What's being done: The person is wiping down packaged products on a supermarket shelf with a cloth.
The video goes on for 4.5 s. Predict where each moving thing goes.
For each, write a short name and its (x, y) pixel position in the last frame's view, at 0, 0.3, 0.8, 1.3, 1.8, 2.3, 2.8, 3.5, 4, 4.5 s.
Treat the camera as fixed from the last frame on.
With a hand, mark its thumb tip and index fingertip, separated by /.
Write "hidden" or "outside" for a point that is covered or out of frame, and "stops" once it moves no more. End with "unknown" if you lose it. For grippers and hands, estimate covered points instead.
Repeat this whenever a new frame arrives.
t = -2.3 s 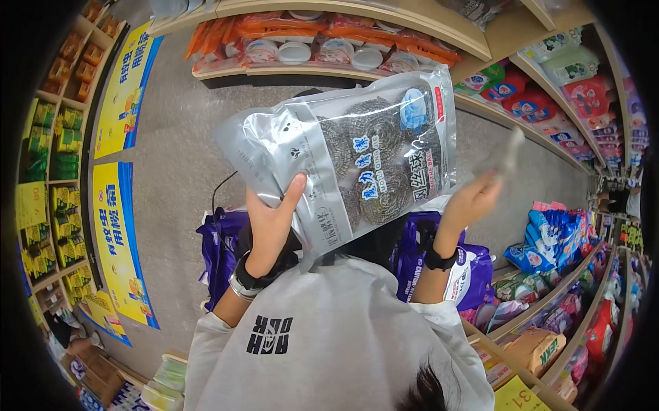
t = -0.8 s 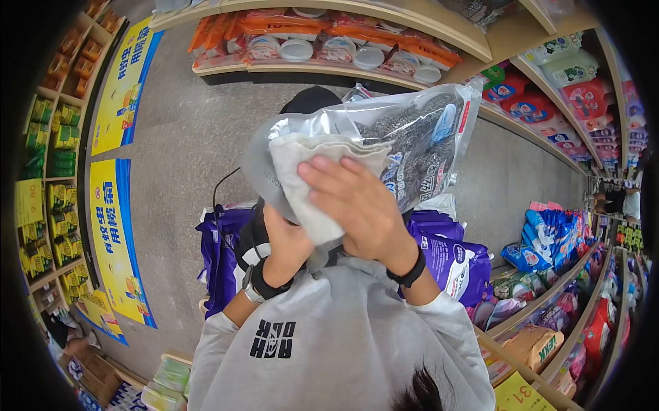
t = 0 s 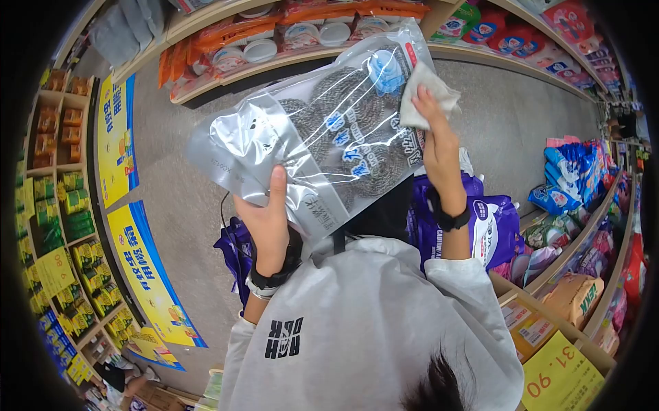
large silver pack of steel wool scourers: (319, 139) (336, 137) (414, 113) (503, 229) (471, 247) (462, 244) stops
white wiping cloth: (427, 95) (442, 155) (409, 214) (531, 263) (485, 295) (457, 227) (477, 274) (456, 217) (464, 222) (459, 231)
left hand: (279, 170)/(253, 159) (278, 167)/(259, 157) (347, 123)/(332, 106) (496, 204)/(490, 190) (450, 218)/(442, 197) (432, 218)/(437, 212) (427, 232)/(427, 219) (417, 218)/(422, 211) stops
right hand: (432, 127)/(419, 99) (443, 177)/(440, 153) (426, 236)/(422, 213) (528, 282)/(534, 276) (479, 299)/(491, 293) (447, 239)/(456, 224) (461, 279)/(477, 269) (438, 224)/(446, 209) (469, 236)/(469, 224) (453, 253)/(454, 231)

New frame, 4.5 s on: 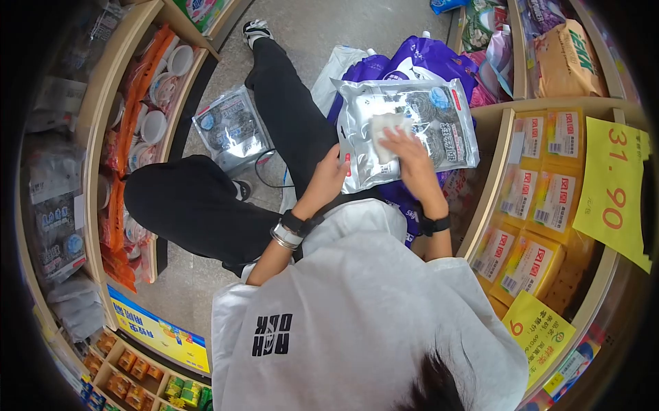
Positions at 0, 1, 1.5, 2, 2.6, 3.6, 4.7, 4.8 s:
large silver pack of steel wool scourers: (407, 132) (402, 120) (419, 92) (411, 121) (400, 118) (359, 117) (353, 121) (352, 121)
white wiping cloth: (389, 134) (426, 141) (474, 110) (443, 88) (429, 67) (377, 109) (391, 63) (384, 66)
left hand: (348, 164)/(347, 150) (362, 153)/(339, 120) (340, 127)/(308, 72) (357, 150)/(354, 129) (364, 154)/(356, 158) (327, 153)/(324, 161) stops
right hand: (407, 155)/(385, 139) (420, 171)/(423, 146) (475, 130)/(477, 109) (441, 114)/(442, 85) (424, 74)/(424, 55) (394, 130)/(371, 113) (406, 80)/(388, 58) (403, 86)/(383, 65)

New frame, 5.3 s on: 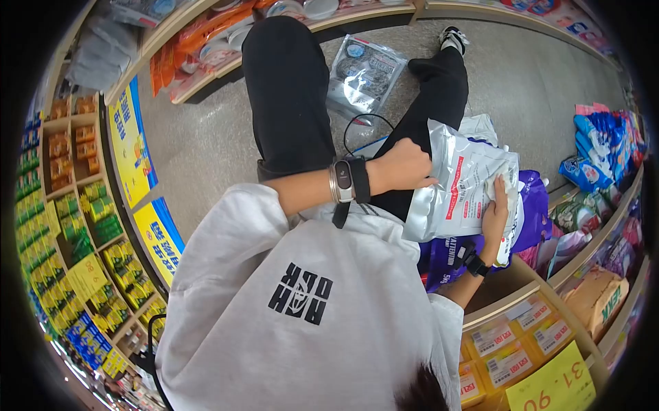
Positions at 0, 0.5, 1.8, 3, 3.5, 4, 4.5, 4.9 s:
white wiping cloth: (497, 187) (497, 186) (474, 186) (458, 234) (459, 163) (464, 244) (481, 183) (521, 174)
left hand: (434, 185)/(409, 171) (426, 184)/(400, 173) (428, 197)/(399, 205) (418, 205)/(396, 209) stops
right hand: (494, 205)/(496, 177) (493, 203)/(496, 177) (472, 216)/(472, 189) (451, 252)/(460, 232) (452, 199)/(453, 170) (463, 262)/(467, 243) (478, 209)/(478, 182) (515, 201)/(521, 179)

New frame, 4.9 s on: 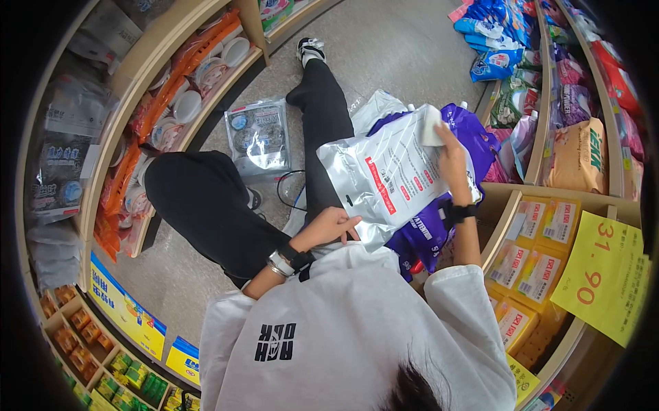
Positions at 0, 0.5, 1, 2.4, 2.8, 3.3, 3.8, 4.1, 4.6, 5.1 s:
large silver pack of steel wool scourers: (389, 177) (384, 180) (393, 171) (404, 170) (405, 170) (418, 169) (411, 68) (323, 21) outside (149, 1)
white wiping cloth: (430, 125) (412, 123) (391, 154) (472, 183) (469, 191) (469, 190) (454, 175) (407, 99) outside outside
left hand: (360, 219)/(350, 234) (362, 219)/(351, 232) (362, 220)/(350, 233) (353, 210)/(341, 210) (356, 210)/(388, 192) (380, 182)/(396, 179) (336, 40)/(325, 40) (194, 30)/(201, 22) (98, 66)/(98, 61) (103, 57)/(107, 67)
right hand: (442, 150)/(433, 129) (428, 137)/(412, 121) (420, 173)/(400, 156) (467, 195)/(473, 182) (475, 205)/(473, 190) (474, 199)/(473, 186) (469, 165)/(466, 151) (409, 62)/(407, 47) outside outside

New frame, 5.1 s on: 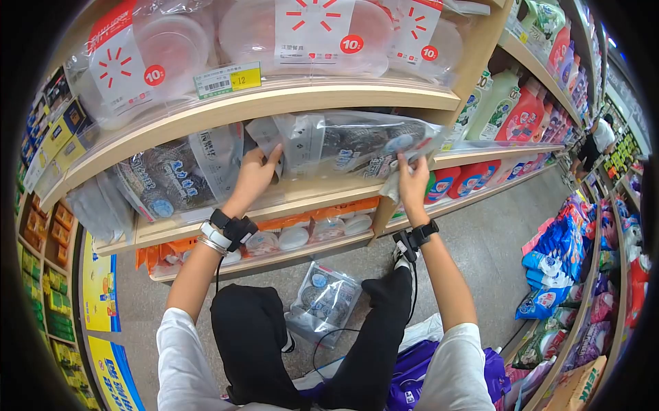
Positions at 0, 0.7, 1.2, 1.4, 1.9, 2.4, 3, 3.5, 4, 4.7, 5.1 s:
large silver pack of steel wool scourers: (345, 144) (352, 157) stops
white wiping cloth: (393, 185) (408, 215) (446, 321) (451, 338) (457, 345) (471, 383) outside outside (460, 404) outside outside
silver pack of steel wool scourers: (323, 302) (323, 302) (323, 302) (326, 289) (327, 286) (393, 275) (508, 359) (451, 391) (450, 375) (459, 402) (456, 402)
left hand: (279, 149)/(272, 157) (304, 228)/(308, 203) (294, 308)/(294, 299) (294, 307)/(291, 301) (295, 296)/(293, 292) (384, 264)/(388, 260) (487, 347)/(487, 342) (429, 384)/(434, 370) (423, 395)/(432, 382) outside outside
right hand: (401, 154)/(408, 156) (413, 203)/(426, 183) (456, 318)/(466, 298) (460, 335)/(471, 317) (466, 346)/(476, 328) (480, 388)/(490, 375) outside outside outside/(461, 402) outside outside

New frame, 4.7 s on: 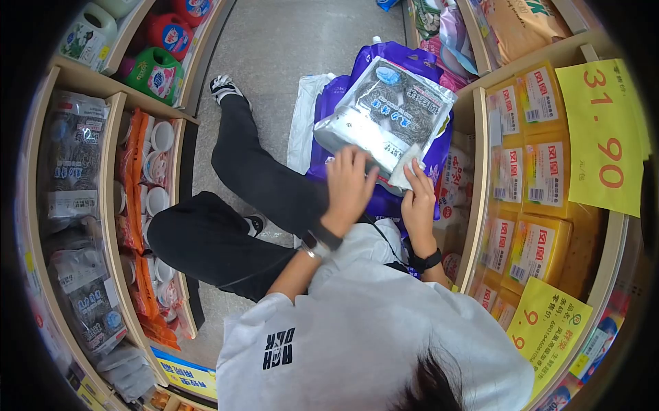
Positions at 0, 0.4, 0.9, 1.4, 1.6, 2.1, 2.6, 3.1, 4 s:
white wiping cloth: (406, 167) (398, 168) (410, 144) (396, 131) (433, 111) (329, 158) (413, 100) (392, 101) (420, 84)
silver pack of steel wool scourers: (386, 115) (379, 120) (368, 130) (357, 146) (346, 151) (347, 152) (331, 164) (325, 168) (343, 176)
left hand: (374, 171)/(366, 158) (365, 168)/(366, 175) (367, 176)/(359, 186) (357, 192)/(350, 195) (358, 192)/(352, 195) (358, 195)/(352, 197) (356, 197)/(354, 194) (335, 167)/(332, 156) (342, 175)/(334, 164)
right hand: (414, 190)/(407, 167) (409, 187)/(402, 165) (423, 157)/(412, 132) (412, 148)/(391, 130) (444, 128)/(434, 107) (346, 171)/(321, 161) (429, 120)/(413, 99) (412, 113)/(392, 91) (434, 99)/(418, 79)

